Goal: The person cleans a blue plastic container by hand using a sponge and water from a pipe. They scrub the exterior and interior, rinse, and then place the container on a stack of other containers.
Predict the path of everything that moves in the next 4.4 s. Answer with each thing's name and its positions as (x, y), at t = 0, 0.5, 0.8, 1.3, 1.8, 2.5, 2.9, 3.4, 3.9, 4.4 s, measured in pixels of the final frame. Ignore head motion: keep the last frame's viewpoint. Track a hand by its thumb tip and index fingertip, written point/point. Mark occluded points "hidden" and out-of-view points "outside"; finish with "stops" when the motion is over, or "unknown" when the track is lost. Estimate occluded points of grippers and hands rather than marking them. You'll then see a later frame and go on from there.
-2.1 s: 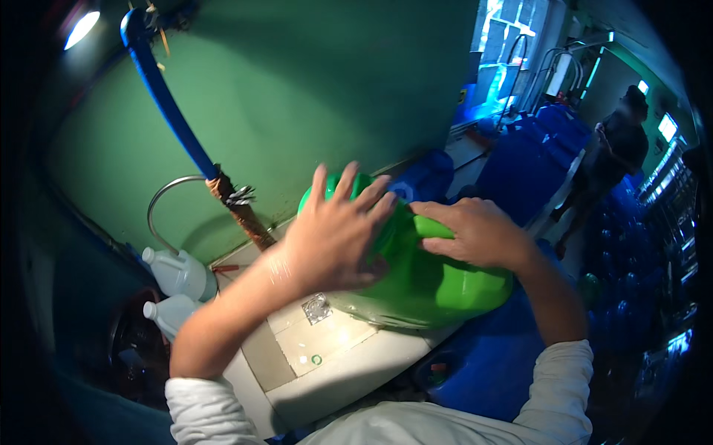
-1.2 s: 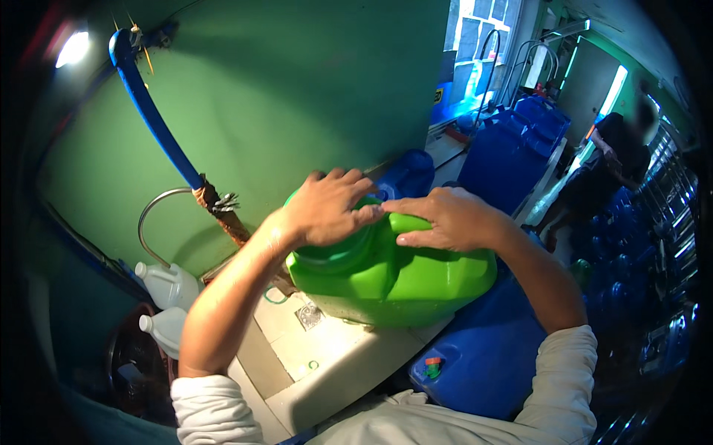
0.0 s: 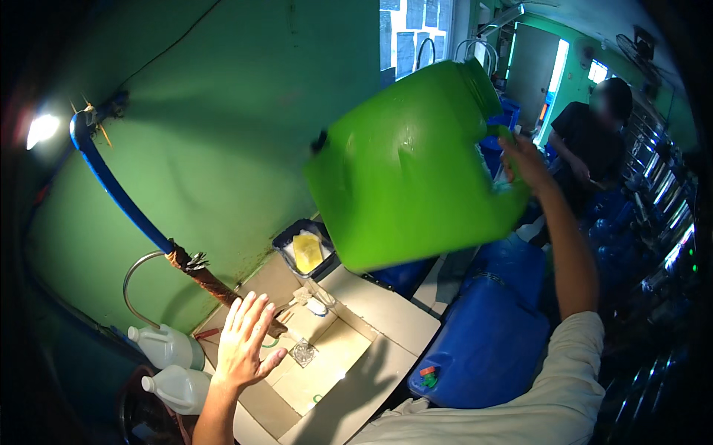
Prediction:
green plastic jerrycan: (412, 167) (387, 181) (375, 191) stops
blue plastic jerrycan: (481, 345) (481, 345) (481, 345) (483, 353) (480, 356) (372, 323) (308, 338) (307, 363) stops
large green plastic cap seal: hidden (493, 280) (493, 280) (489, 280) (486, 277) (371, 267) (310, 295) (315, 338) (316, 330) (325, 329)
left hand: (286, 350)/(272, 305) (304, 366)/(303, 347) (318, 376)/(318, 359) (375, 380)/(373, 371) (404, 380)/(404, 388) (263, 349)/(263, 332) (280, 400)/(252, 382) (308, 402)/(283, 385) (292, 401)/(275, 382) (269, 385)/(262, 374)
right hand: (498, 140)/(494, 139) (432, 192)/(428, 194) (419, 210)/(414, 215) (533, 302)/(537, 298) (514, 303)/(515, 301) (440, 335)/(439, 326) (336, 370)/(334, 361) (284, 380)/(282, 379) (299, 369)/(288, 352) (301, 367)/(297, 349)

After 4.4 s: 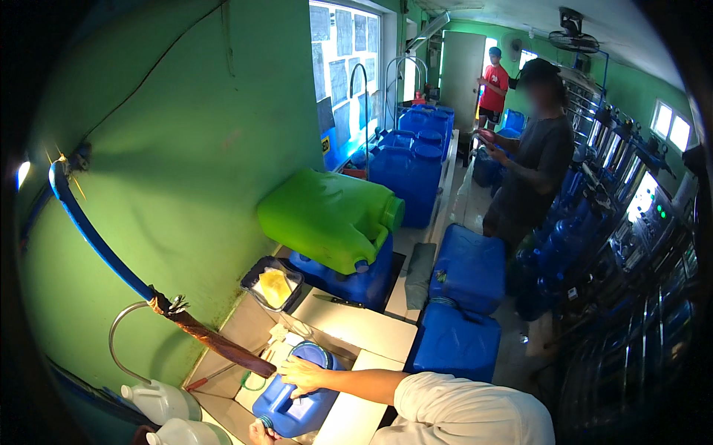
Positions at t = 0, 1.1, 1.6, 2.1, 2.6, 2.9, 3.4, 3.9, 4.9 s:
large green plastic cap seal: (309, 358) (319, 340) (314, 346) (317, 345) (320, 351) (320, 352) (320, 353) (319, 343) (318, 363)
left hand: (270, 422)/(260, 412) (270, 405)/(261, 410) (275, 416)/(261, 407) (269, 411)/(265, 412) (265, 423)/(269, 423) (266, 424)/(267, 429) (264, 423)/(268, 426) (268, 418)/(271, 419) (254, 406)/(250, 412)
right hand: (296, 399)/(287, 383) (301, 383)/(293, 370) (300, 387)/(292, 374) (302, 388)/(296, 376) (299, 393)/(294, 379) (298, 393)/(294, 381) (297, 393)/(293, 381) (298, 389)/(292, 377) (299, 346)/(299, 337)

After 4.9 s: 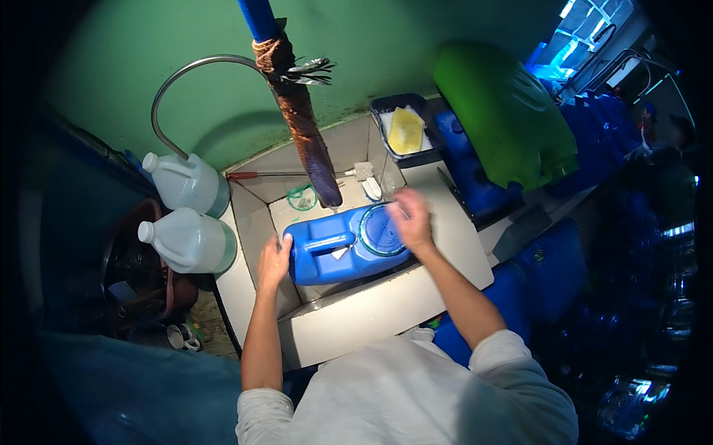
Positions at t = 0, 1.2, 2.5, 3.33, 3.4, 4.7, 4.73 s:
black-handled knife: (450, 186) (402, 221) (396, 228) (434, 187) stops
large green plastic cap seal: (382, 231) (391, 229) (392, 215) (265, 198) (268, 200) (287, 227) (287, 227)
left hand: (287, 233)/(278, 233) (386, 223)/(373, 203) (380, 211)/(378, 209) (254, 195)/(229, 199) (263, 202)/(237, 205) (297, 261)/(288, 250) (297, 258)/(288, 252)
right hand: (388, 208)/(394, 199) (413, 240)/(407, 222) (397, 235)/(396, 222) (378, 232)/(398, 197) (365, 241)/(390, 197) (368, 256)/(378, 219) (370, 259)/(372, 221)

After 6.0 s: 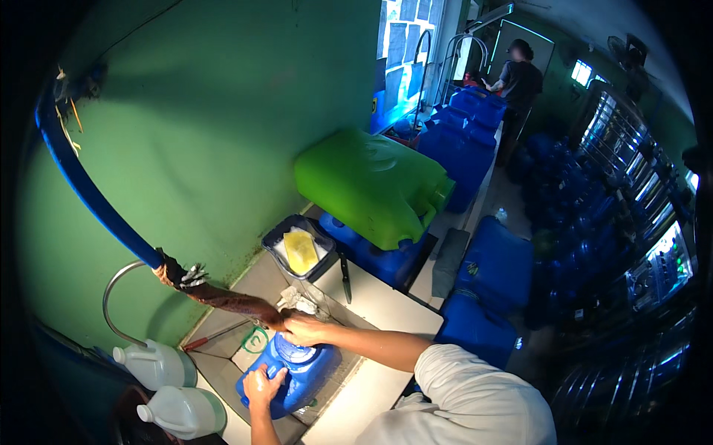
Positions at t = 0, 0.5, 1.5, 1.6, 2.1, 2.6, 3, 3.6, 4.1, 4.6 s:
blue plastic jerrycan: (287, 373) (286, 366) (287, 367) (287, 366) (289, 368) (289, 369) (285, 369) (287, 368) (285, 366) (307, 359)
yellow sponge: (300, 250) (295, 244) (296, 255) (288, 271) (301, 345) (294, 350) (296, 346) (301, 383) (294, 381) (257, 381)
left hand: (287, 372)/(267, 377) (289, 374)/(270, 380) (287, 373)/(266, 376) (288, 372)/(267, 375) (295, 368)/(277, 370) (297, 366)/(280, 369) (279, 360)/(270, 362) (319, 382)/(294, 372) (314, 389)/(303, 377) (270, 378)/(253, 374)
right hand: (289, 333)/(287, 324) (291, 265)/(284, 239) (284, 260)/(284, 247) (283, 285)/(278, 276) (305, 348)/(297, 340) (296, 347)/(285, 340) (300, 347)/(290, 337) (285, 356)/(285, 352) (290, 365)/(271, 357) (295, 375)/(285, 364)

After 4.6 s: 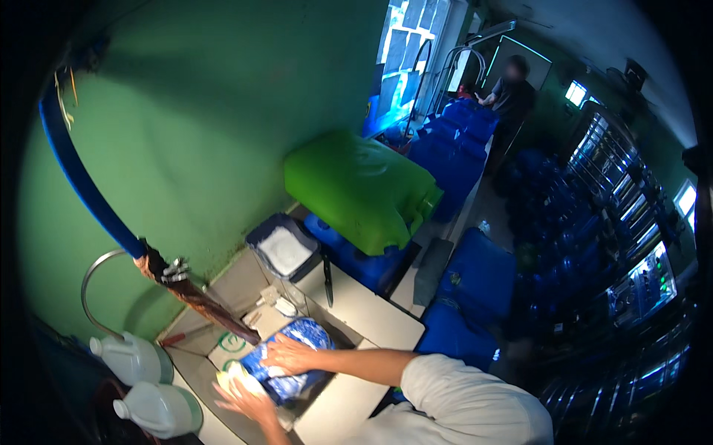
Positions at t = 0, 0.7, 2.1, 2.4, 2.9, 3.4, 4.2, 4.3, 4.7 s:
blue plastic jerrycan: (285, 362) (283, 364) (267, 357) (277, 362) (280, 374) (286, 381) (282, 393) (276, 397) (276, 403)
yellow sponge: (234, 382) (234, 372) (309, 355) (287, 332) (256, 368) (289, 332) (240, 394) (226, 361) (228, 362)
left hand: (247, 378)/(230, 374) (230, 375)/(232, 368) (270, 367)/(270, 352) (248, 357)/(234, 355) (269, 381)/(256, 383) (287, 387)/(267, 392) (344, 421)/(314, 437) (348, 422)/(317, 437) (347, 427)/(316, 440)
right hand: (273, 377)/(263, 365) (287, 372)/(268, 364) (292, 365)/(262, 354) (298, 361)/(283, 330) (253, 375)/(253, 367) (282, 351)/(277, 342) (240, 400)/(231, 400) (222, 380)/(220, 377) (225, 383)/(226, 375)

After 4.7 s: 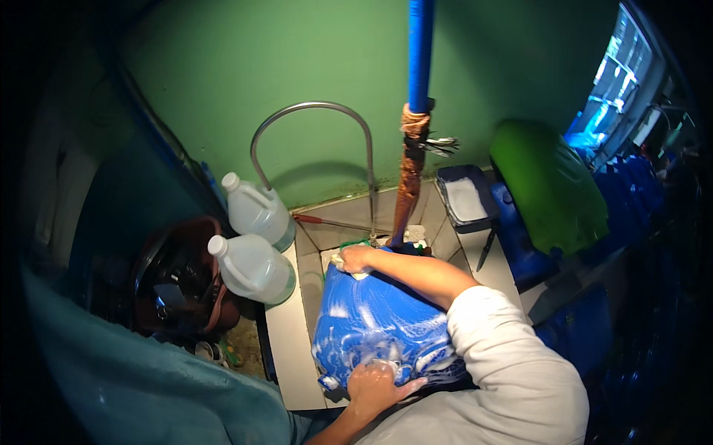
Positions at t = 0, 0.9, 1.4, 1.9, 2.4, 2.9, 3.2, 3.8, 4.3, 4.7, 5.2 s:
blue plastic jerrycan: (381, 325) (378, 309) (379, 285) (375, 284) (372, 275) (377, 295) (378, 310) (390, 286) (416, 280) stops
yellow sponge: (349, 266) (426, 260) (407, 254) (441, 253) (399, 328) (413, 270) (423, 258) (459, 195) stops
blue hose with brown wrapped nozzle: (416, 122) (416, 122) (416, 122) (416, 122) (416, 122) (416, 122) (416, 122) (416, 122) (376, 138) (399, 130) (401, 130)
left hand: (424, 382)/(385, 377) (294, 370)/(291, 362) (296, 350)/(297, 344) (290, 352)/(290, 345) (349, 330)/(334, 324) (381, 318)/(360, 310) (370, 325)/(350, 317) (382, 282)/(375, 269) (359, 282)/(353, 268) (360, 276)/(353, 268) (350, 274)/(348, 276)
right hand: (336, 282)/(340, 276) (408, 252)/(407, 254) (406, 252)/(397, 238) (442, 248)/(438, 238) (406, 299)/(401, 284) (413, 291)/(413, 269) (417, 265)/(417, 261) (395, 265)/(401, 235) (327, 259)/(338, 262) (359, 254)/(366, 262) (359, 256)/(367, 260)

